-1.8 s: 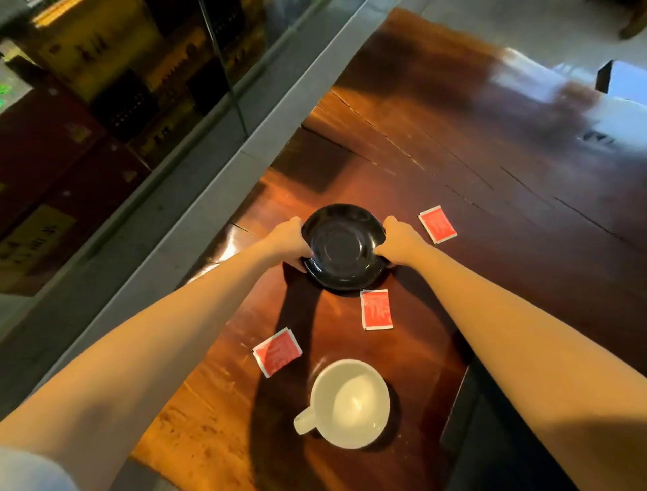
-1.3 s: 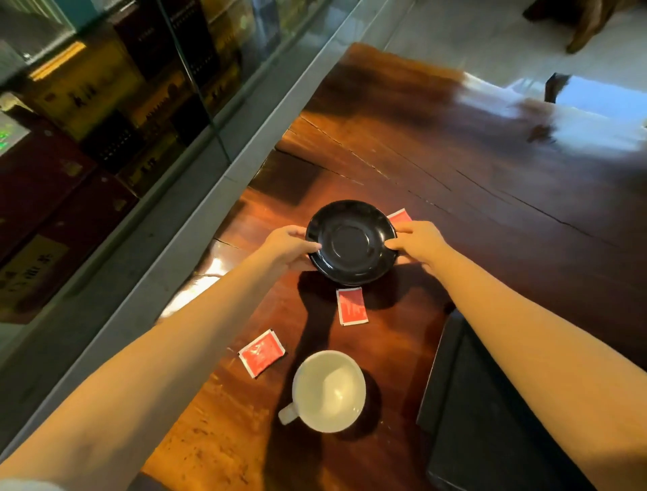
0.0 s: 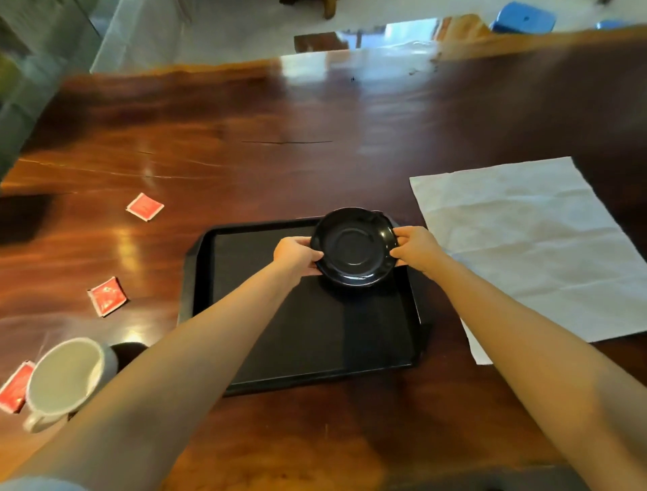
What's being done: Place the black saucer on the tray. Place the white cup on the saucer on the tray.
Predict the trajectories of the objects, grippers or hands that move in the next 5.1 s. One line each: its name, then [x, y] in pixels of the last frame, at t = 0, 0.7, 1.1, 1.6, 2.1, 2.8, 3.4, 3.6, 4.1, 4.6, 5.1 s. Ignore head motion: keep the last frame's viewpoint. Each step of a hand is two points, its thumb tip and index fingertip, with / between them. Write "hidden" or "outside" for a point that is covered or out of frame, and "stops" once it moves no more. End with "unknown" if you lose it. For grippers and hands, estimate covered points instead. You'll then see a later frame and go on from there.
white cup: [71, 378] [71, 378] [71, 378] [71, 378] [71, 378] [67, 371] [86, 347] [129, 323] [314, 255] [356, 239] [352, 241]
left hand: [321, 258]/[323, 245] [315, 262]/[312, 244] [300, 258]/[292, 240] [159, 306]/[165, 298] [55, 458]/[66, 444] [45, 419]/[50, 386] [57, 381]/[70, 351] [98, 341]/[105, 317] [268, 267]/[277, 255] [318, 249]/[327, 242] [309, 249]/[321, 241]
right hand: [395, 257]/[385, 241] [385, 253]/[384, 244] [373, 244]/[378, 229] [222, 281]/[219, 247] [133, 388]/[131, 346] [98, 391]/[85, 344] [105, 381]/[97, 320] [144, 360]/[147, 296] [318, 295]/[329, 241] [362, 268]/[369, 227] [357, 270]/[365, 230]

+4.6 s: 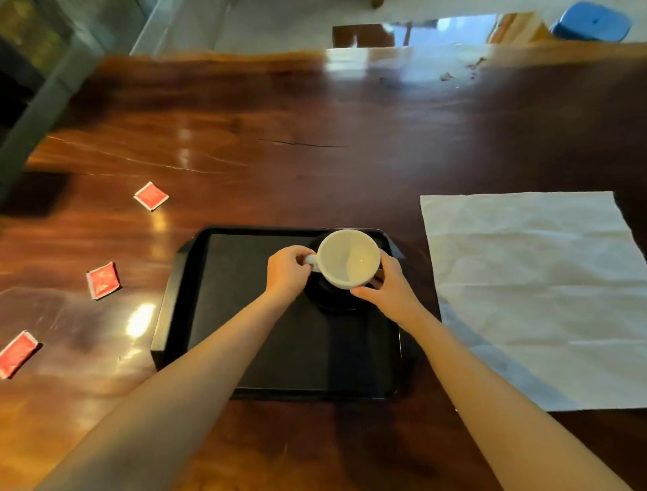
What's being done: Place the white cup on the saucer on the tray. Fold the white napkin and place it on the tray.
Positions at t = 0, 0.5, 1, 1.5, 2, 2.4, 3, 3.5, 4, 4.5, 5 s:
white cloth napkin: [541, 294] [541, 294] [541, 294] [541, 294] [541, 294] [541, 294] [542, 296] [543, 295] [548, 292] [568, 288] [565, 276]
left hand: [307, 264]/[317, 257] [297, 263]/[312, 256] [296, 263]/[308, 249] [293, 241]/[306, 227] [413, 259]/[421, 247] [519, 346]/[507, 312] [519, 366]/[500, 323] [513, 381]/[496, 336] [503, 378]/[494, 323] [482, 334]/[482, 341] [499, 245]/[492, 245]
right hand: [348, 291]/[363, 248] [343, 291]/[359, 250] [340, 293]/[358, 252] [381, 291]/[406, 260] [481, 306]/[492, 282] [544, 355]/[549, 319] [627, 379]/[638, 338] [637, 400]/[632, 351] outside outside outside

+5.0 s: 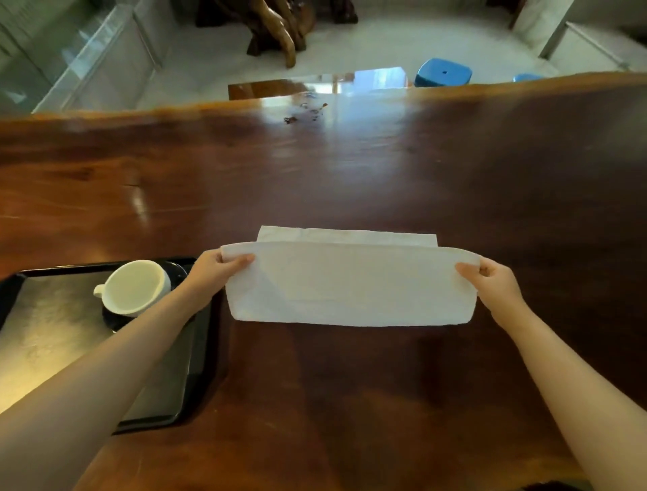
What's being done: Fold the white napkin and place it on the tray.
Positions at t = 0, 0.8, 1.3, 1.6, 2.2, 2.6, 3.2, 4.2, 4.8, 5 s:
white cloth napkin: [351, 278] [348, 274] [348, 273] [347, 272] [349, 269] [349, 268] [346, 269] [352, 259] stops
left hand: [253, 255]/[254, 257] [306, 242]/[304, 226] [287, 242]/[276, 224] [286, 240]/[273, 223] [298, 279]/[287, 252] [292, 281]/[281, 253] [275, 301]/[284, 269] [260, 229]/[268, 232] [263, 226]/[258, 234] [265, 228]/[259, 234]
right hand: [460, 263]/[455, 264] [357, 234]/[363, 219] [368, 250]/[379, 233] [403, 256]/[414, 239] [403, 257]/[416, 239] [304, 277]/[312, 255] [405, 319]/[403, 284] [445, 254]/[438, 257] [438, 243]/[442, 255] [438, 243]/[442, 256]

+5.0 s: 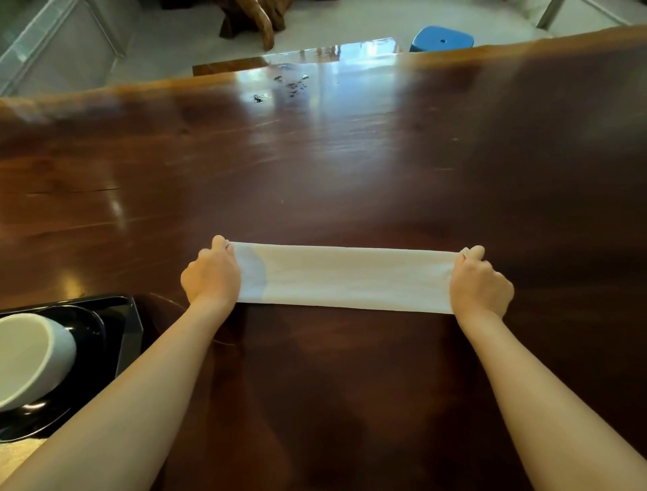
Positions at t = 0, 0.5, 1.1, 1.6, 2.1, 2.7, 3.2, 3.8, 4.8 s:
white cloth napkin: [346, 277] [341, 277] [342, 272] [342, 268] [343, 268] [348, 266] [347, 268] [348, 283] [339, 304]
left hand: [224, 244]/[217, 252] [226, 244]/[218, 248] [228, 228]/[219, 234] [382, 284]/[382, 251] [283, 252]/[274, 222] [281, 251]/[274, 220] [279, 276]/[278, 233] [225, 294]/[261, 264] [192, 322]/[240, 283]
right hand: [470, 252]/[475, 269] [477, 269]/[473, 265] [477, 266]/[477, 260] [475, 266]/[477, 261] [477, 262]/[482, 253] [324, 259]/[332, 228] [421, 278]/[431, 241] [472, 315]/[445, 275] [498, 309]/[479, 303]

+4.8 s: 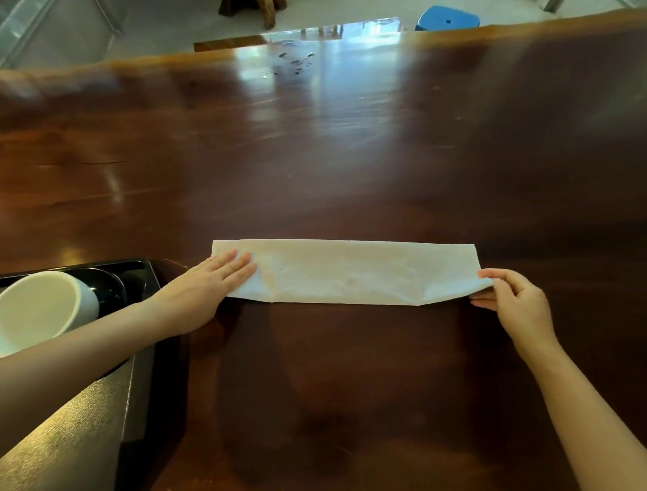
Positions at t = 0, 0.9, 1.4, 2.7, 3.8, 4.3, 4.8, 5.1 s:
white cloth napkin: [346, 271] [314, 268] [311, 270] [311, 267] [344, 270] [338, 284] [337, 296] [336, 308]
left hand: [207, 287]/[252, 251] [211, 293]/[251, 256] [206, 296]/[247, 259] [213, 265]/[188, 232] [349, 285]/[335, 257] [339, 294]/[336, 277] [324, 302]/[330, 279] [313, 326]/[322, 292]
right hand: [496, 276]/[478, 272] [366, 267]/[369, 235] [347, 275]/[356, 246] [346, 288]/[354, 239] [343, 296]/[357, 238] [336, 310]/[359, 260] [351, 294]/[345, 260] [347, 329]/[353, 272]

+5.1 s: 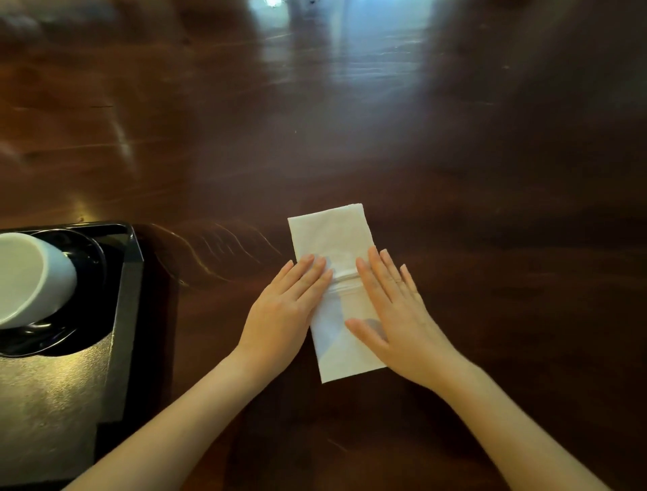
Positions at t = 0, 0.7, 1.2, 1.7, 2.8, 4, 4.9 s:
white cloth napkin: [340, 290] [344, 290] [339, 256] [339, 241] [336, 249] [330, 239] [313, 301]
left hand: [314, 306]/[325, 270] [313, 300]/[331, 274] [293, 237]/[318, 232] [311, 221]/[305, 231] [323, 228]/[315, 194] [323, 262]/[335, 250] [290, 250]/[293, 251]
right hand: [350, 317]/[362, 251] [364, 346]/[355, 325] [351, 237]/[353, 228] [373, 208]/[384, 190] [341, 250]/[351, 210] [368, 258]/[354, 220] [345, 249]/[334, 240]

